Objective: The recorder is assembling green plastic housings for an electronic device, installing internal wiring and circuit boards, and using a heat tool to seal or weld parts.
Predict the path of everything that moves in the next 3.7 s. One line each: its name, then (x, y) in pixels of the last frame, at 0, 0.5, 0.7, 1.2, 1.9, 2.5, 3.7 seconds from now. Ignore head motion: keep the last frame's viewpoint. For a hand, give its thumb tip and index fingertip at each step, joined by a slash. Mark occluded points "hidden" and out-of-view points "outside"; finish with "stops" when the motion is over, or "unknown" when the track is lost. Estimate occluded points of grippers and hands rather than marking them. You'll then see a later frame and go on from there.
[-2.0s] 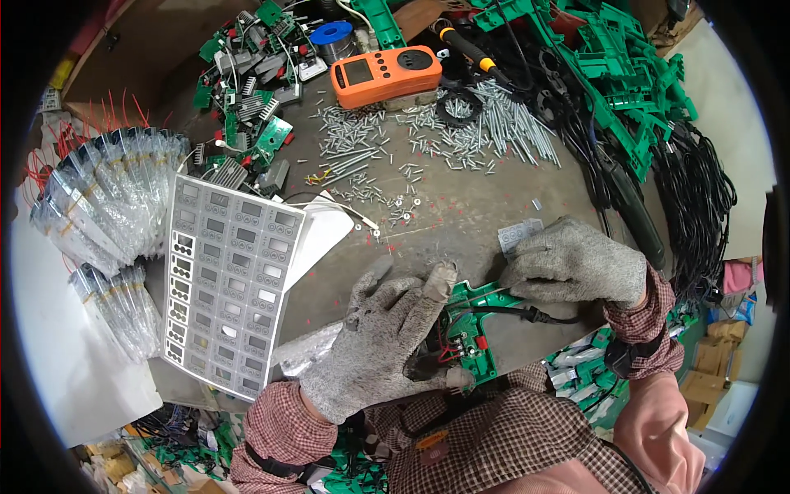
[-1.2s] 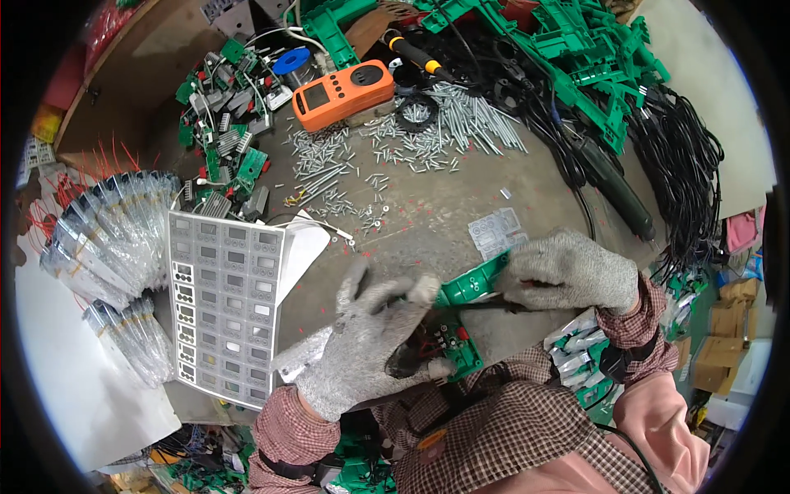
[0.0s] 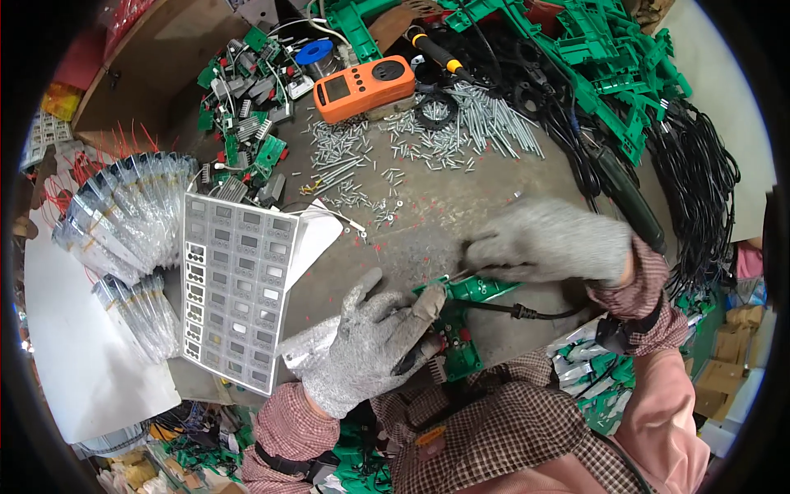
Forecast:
green welding tool body with heating plate and cord: (449, 327) (451, 339) (450, 335) (452, 336) (456, 330) (449, 323) (482, 275)
small screwdriver with orange and green handle: (472, 272) hidden hidden hidden hidden (517, 147) (517, 147)
left hand: (434, 360)/(432, 287) (414, 357)/(438, 276) (418, 350)/(446, 281) (416, 353)/(440, 280) (430, 347)/(446, 278) (438, 333)/(456, 271) (492, 326)/(489, 288)
right hand: (491, 281)/(477, 270) (494, 334)/(465, 324) (503, 322)/(465, 317) (505, 304)/(489, 288) (503, 294)/(488, 285) (555, 312)/(559, 288) (533, 58)/(534, 49)

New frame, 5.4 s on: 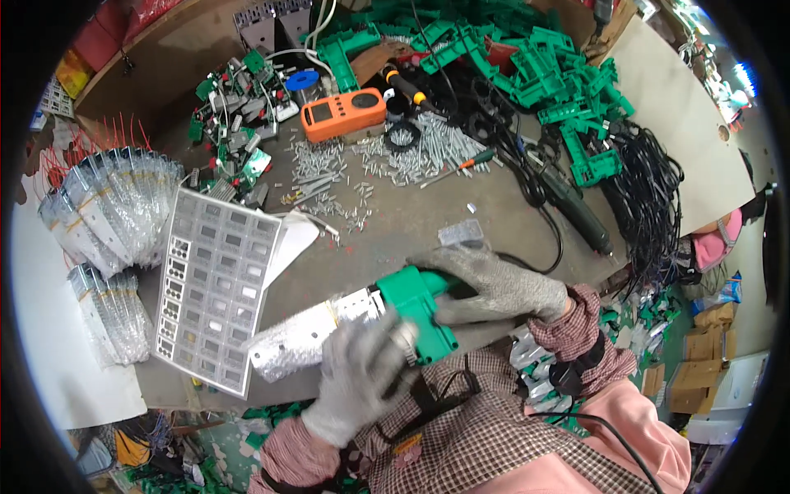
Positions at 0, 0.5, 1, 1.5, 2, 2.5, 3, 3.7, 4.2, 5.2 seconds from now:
green welding tool body with heating plate and cord: (397, 314) (383, 307) (387, 304) (387, 304) (389, 301) (414, 307) (414, 307) (403, 299) (403, 300) (432, 302)
left hand: (407, 385)/(417, 340) (409, 380)/(424, 345) (386, 186)/(381, 170) (372, 164)/(364, 159) (407, 378)/(417, 362) (366, 193)/(368, 179) (463, 256)/(458, 243) (394, 192)/(400, 176) (401, 262)/(401, 261) (418, 161)/(399, 152)
right hand: (446, 319)/(420, 259) (434, 280)/(435, 252) (408, 189)/(408, 182) (400, 153)/(403, 146) (444, 353)/(420, 339) (402, 168)/(389, 163) (480, 249)/(472, 237) (474, 304)/(468, 284) (462, 301)/(455, 264) (428, 155)/(436, 152)

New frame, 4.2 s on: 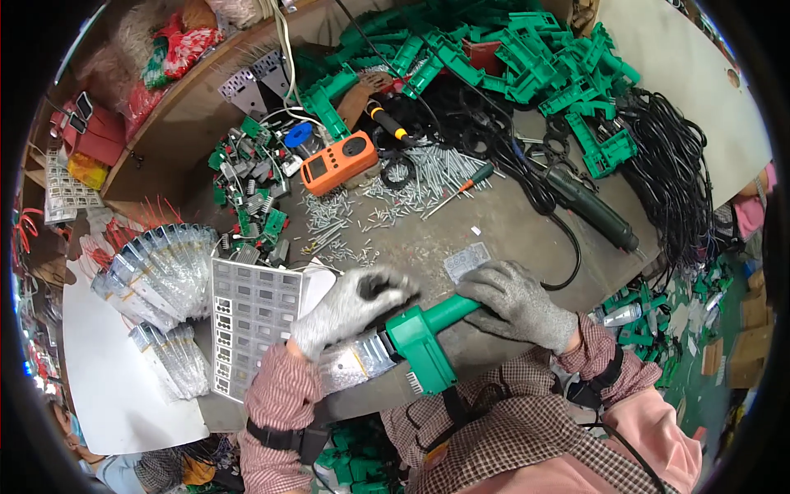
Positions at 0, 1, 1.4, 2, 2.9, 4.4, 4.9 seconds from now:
green welding tool body with heating plate and cord: (405, 336) (421, 340) (421, 340) (421, 340) (427, 353) (414, 320) (411, 322)
green plastic housing cover half: (421, 333) (430, 333) (430, 333) (430, 333) (428, 361) (469, 295) (473, 293)
dark green electric screwdriver: (591, 207) (591, 207) (591, 207) (591, 207) (591, 207) (585, 262) (579, 285)
left hand: (406, 298)/(409, 295) (421, 188)/(403, 183) (425, 177)/(408, 176) (425, 277)/(433, 252) (420, 326)/(447, 292) (478, 316)/(466, 281) (473, 322)/(465, 280)
right hand: (475, 323)/(462, 290) (429, 181)/(439, 175) (485, 225)/(482, 216) (471, 205)/(472, 194) (456, 341)/(439, 324) (584, 314)/(522, 287) (549, 308)/(505, 297)

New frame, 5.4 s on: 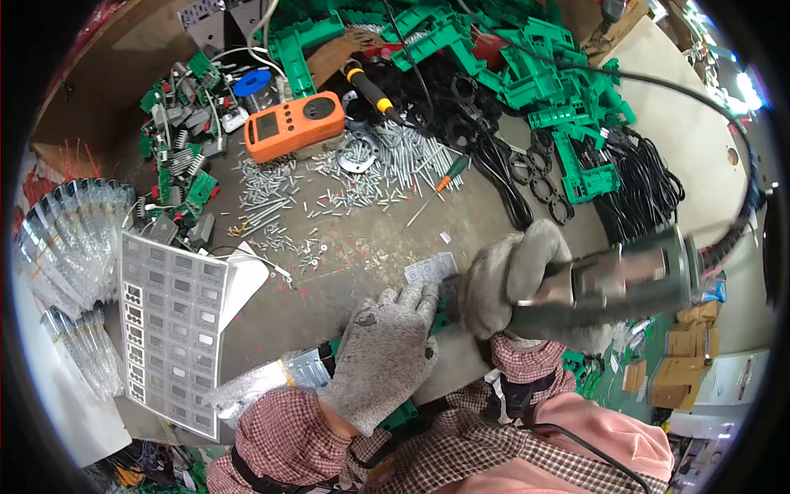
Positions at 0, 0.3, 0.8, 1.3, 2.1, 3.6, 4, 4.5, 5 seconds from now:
green welding tool body with heating plate and cord: (370, 352) (353, 362) (349, 343) (346, 347) (331, 361) (357, 363) (355, 350) (348, 346) (353, 356)
green plastic housing cover half: (437, 319) (346, 358) (406, 385) (440, 311) (397, 404) (376, 358) (373, 351) (367, 349) (372, 354)
dark green electric screwdriver: (586, 290) (561, 323) outside outside (547, 471) (513, 279) (502, 264) (479, 258) (512, 297)
left hand: (427, 344)/(425, 295) (436, 352)/(432, 306) (452, 308)/(441, 267) (448, 305)/(430, 282) (439, 321)/(406, 248) (340, 391)/(317, 339) (341, 396)/(313, 349) (349, 405)/(315, 395) (335, 393)/(310, 372)
right hand: (608, 335)/(525, 274) (577, 295)/(504, 237) outside/(450, 481) outside/(449, 486) (598, 381)/(562, 353) (558, 241)/(537, 223) (548, 238)/(522, 227) (565, 237)/(536, 227) (579, 261)/(556, 249)

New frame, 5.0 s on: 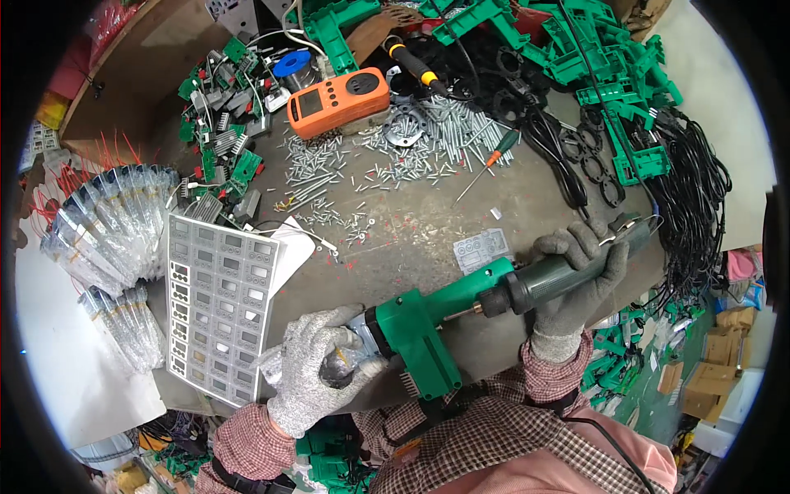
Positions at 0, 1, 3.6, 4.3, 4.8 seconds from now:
green welding tool body with heating plate and cord: (397, 326) (395, 342) (401, 377) stops
green plastic housing cover half: (417, 325) (418, 340) (424, 377) stops
dark green electric screwdriver: (562, 272) (556, 283) (637, 222) stops
white sticker backing strip with green dots: (291, 249) (291, 249) (169, 272) (338, 369) (316, 351)
left hand: (378, 366)/(354, 343) (388, 361)/(363, 337) (216, 309)/(190, 259) (271, 329)/(266, 304) (270, 295)/(269, 279)
right hand: (628, 242)/(606, 227) (621, 254)/(594, 238) (266, 321)/(255, 254) (297, 342)/(270, 329) (285, 290)/(275, 264)

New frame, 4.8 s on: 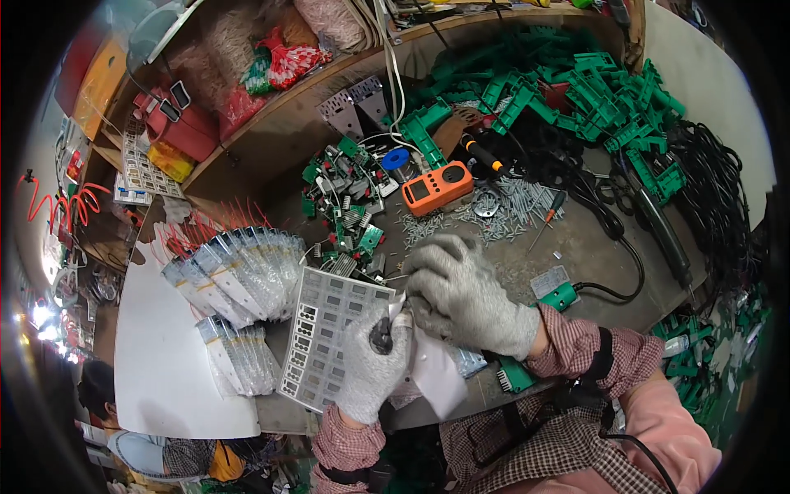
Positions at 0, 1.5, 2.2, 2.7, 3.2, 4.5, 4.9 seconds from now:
green welding tool body with heating plate and cord: (511, 363) (498, 338) (481, 374) outside hidden hidden hidden
green plastic housing cover half: (518, 368) (512, 334) (500, 378) outside hidden hidden hidden
white sticker backing strip with green dots: (430, 364) (394, 261) stops
black plastic ring: hidden hidden hidden hidden hidden (547, 198) (550, 312)
left hand: (402, 317)/(400, 308) (466, 393)/(458, 344) (541, 330)/(532, 310) outside (313, 401)/(311, 398) (530, 339)/(533, 309) (549, 347)/(543, 314)
right hand: (417, 309)/(413, 290) (538, 375)/(530, 356) (593, 164)/(591, 148) (486, 476)/(460, 470) (514, 374)/(498, 370) (553, 200)/(554, 190) (547, 312)/(553, 297)

